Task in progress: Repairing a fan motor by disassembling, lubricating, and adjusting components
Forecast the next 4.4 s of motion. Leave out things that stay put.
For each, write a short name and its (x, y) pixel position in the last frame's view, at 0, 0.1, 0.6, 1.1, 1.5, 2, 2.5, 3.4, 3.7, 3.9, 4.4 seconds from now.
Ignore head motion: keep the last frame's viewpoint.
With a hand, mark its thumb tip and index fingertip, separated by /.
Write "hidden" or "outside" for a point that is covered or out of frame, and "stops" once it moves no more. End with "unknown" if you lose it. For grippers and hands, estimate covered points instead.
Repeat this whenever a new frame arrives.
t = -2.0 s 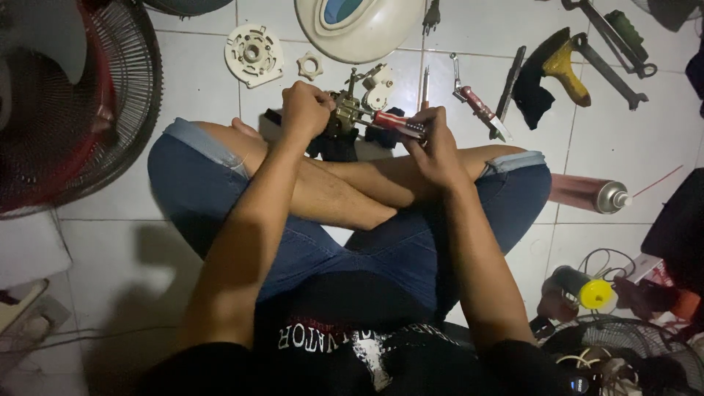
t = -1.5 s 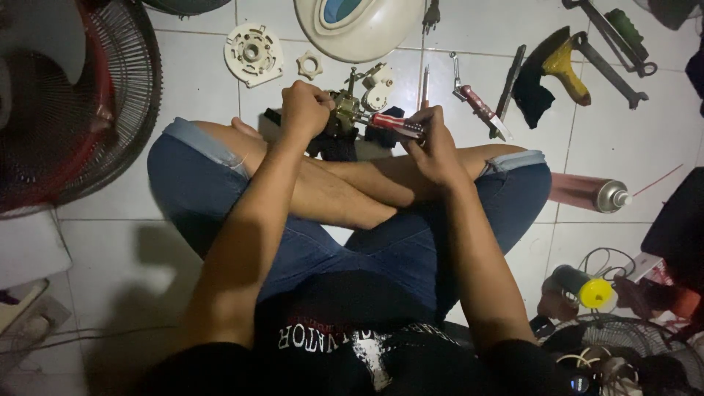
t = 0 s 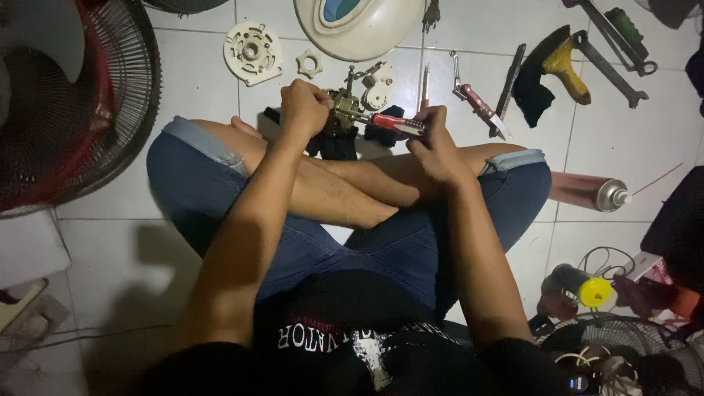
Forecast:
right hand: (411, 140)/(423, 116) (409, 139)/(422, 116) (411, 124)/(423, 112) (410, 130)/(420, 114) (410, 141)/(417, 117) (415, 112)/(420, 106) (412, 131)/(419, 116) stops

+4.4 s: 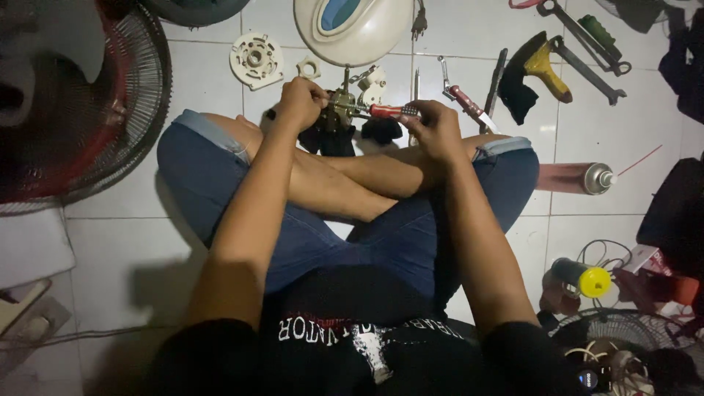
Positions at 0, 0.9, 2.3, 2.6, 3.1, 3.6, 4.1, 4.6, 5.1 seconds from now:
red flag-pattern screwdriver: (378, 110) (379, 111) (383, 120) (393, 117) (403, 101) (402, 101) (399, 103) (389, 123) (385, 124)
left hand: (324, 103)/(324, 98) (322, 102)/(325, 99) (341, 125)/(330, 109) (343, 127)/(333, 113) (346, 126)/(347, 85) (333, 135)/(340, 99) (337, 130)/(335, 95) (324, 127)/(326, 105) (328, 116)/(331, 111)
right hand: (400, 120)/(407, 110) (403, 103)/(404, 121) (395, 127)/(397, 123) (408, 121)/(413, 118) (427, 110)/(417, 111) (421, 110)/(417, 111) (418, 112)/(414, 112) (404, 124)/(411, 117) (404, 123)/(405, 122)

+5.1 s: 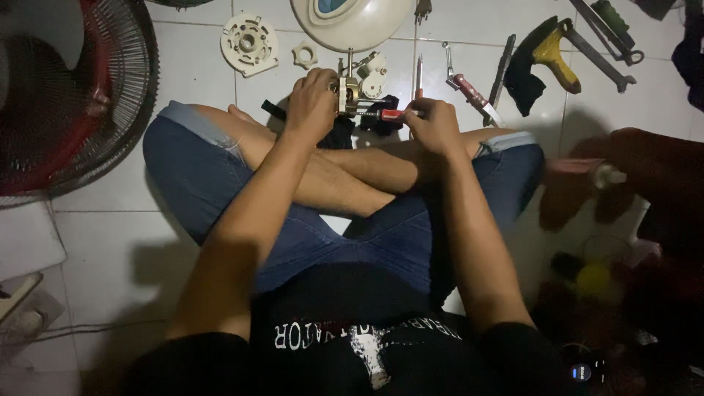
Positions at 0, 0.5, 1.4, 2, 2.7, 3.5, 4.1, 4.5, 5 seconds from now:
right hand: (408, 115)/(409, 112) (408, 123)/(405, 112) (407, 118)/(405, 107) (409, 116)/(409, 104) (408, 121)/(412, 108) (402, 131)/(410, 107) (408, 128)/(405, 115) (406, 126)/(405, 110) (413, 125)/(405, 112)

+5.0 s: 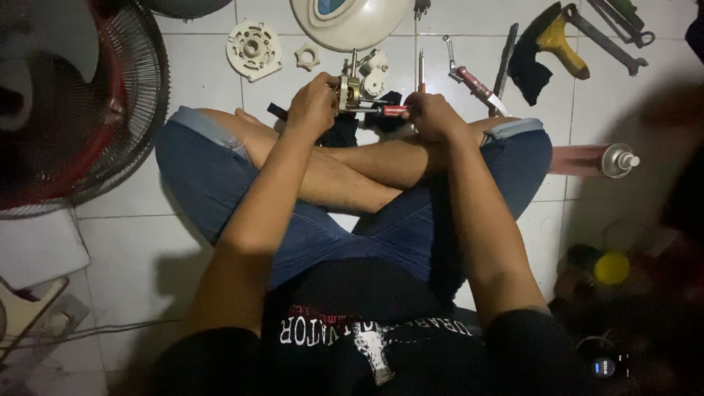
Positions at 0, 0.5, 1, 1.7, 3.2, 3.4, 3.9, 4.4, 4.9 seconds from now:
red flag-pattern screwdriver: (392, 110) (391, 110) (391, 111) (391, 112) (413, 85) (406, 92) stops
large black rag: (339, 132) (339, 132) (339, 132) (339, 132) (332, 130) (332, 133) (331, 126) (335, 125) (323, 120)
small dark rag: (384, 118) (384, 118) (384, 118) (384, 118) (384, 118) (384, 118) (374, 118) (371, 122) (368, 119)
left hand: (333, 112)/(333, 107) (328, 105)/(333, 109) (330, 111)/(336, 91) (331, 103)/(337, 96) (310, 143)/(291, 118) (307, 140)/(301, 135) (336, 100)/(329, 84) (340, 114)/(337, 111) (289, 119)/(281, 111)
right hand: (412, 118)/(404, 105) (408, 120)/(408, 106) (412, 119)/(406, 108) (409, 118)/(405, 108) (408, 103)/(426, 97) (404, 99)/(421, 99) (384, 105)/(385, 89) (379, 114)/(379, 119) (378, 114)/(379, 114)

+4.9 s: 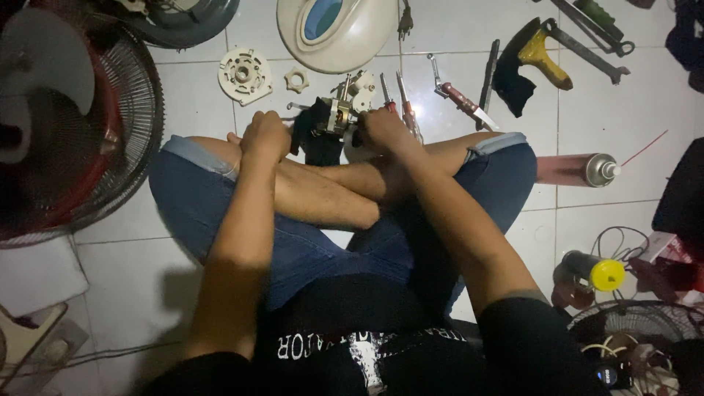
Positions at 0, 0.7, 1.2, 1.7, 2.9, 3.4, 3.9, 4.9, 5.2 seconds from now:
metal fan motor: (338, 117) (338, 100) (358, 93) (361, 98) (338, 76) (352, 60) (353, 62) (339, 69) (336, 70)
large black rag: (317, 136) (301, 121) (303, 125) (298, 123) (291, 73) (305, 109) (289, 129) (294, 108) (305, 106)
small dark rag: (362, 132) (351, 126) (370, 133) (371, 134) (347, 129) (351, 115) (353, 117) (344, 117) (346, 123)
left hand: (284, 137)/(276, 130) (265, 92)/(262, 105) (307, 131)/(298, 125) (321, 156)/(328, 125) (300, 79)/(323, 66) (316, 120)/(323, 127) (292, 125)/(284, 132) (319, 130)/(304, 115) (321, 120)/(313, 131)
right hand: (371, 128)/(372, 127) (355, 116)/(354, 118) (374, 101)/(365, 123) (387, 94)/(378, 102) (341, 101)/(336, 130) (356, 91)/(347, 117) (358, 95)/(355, 115) (351, 101)/(338, 115) (350, 105)/(340, 121)

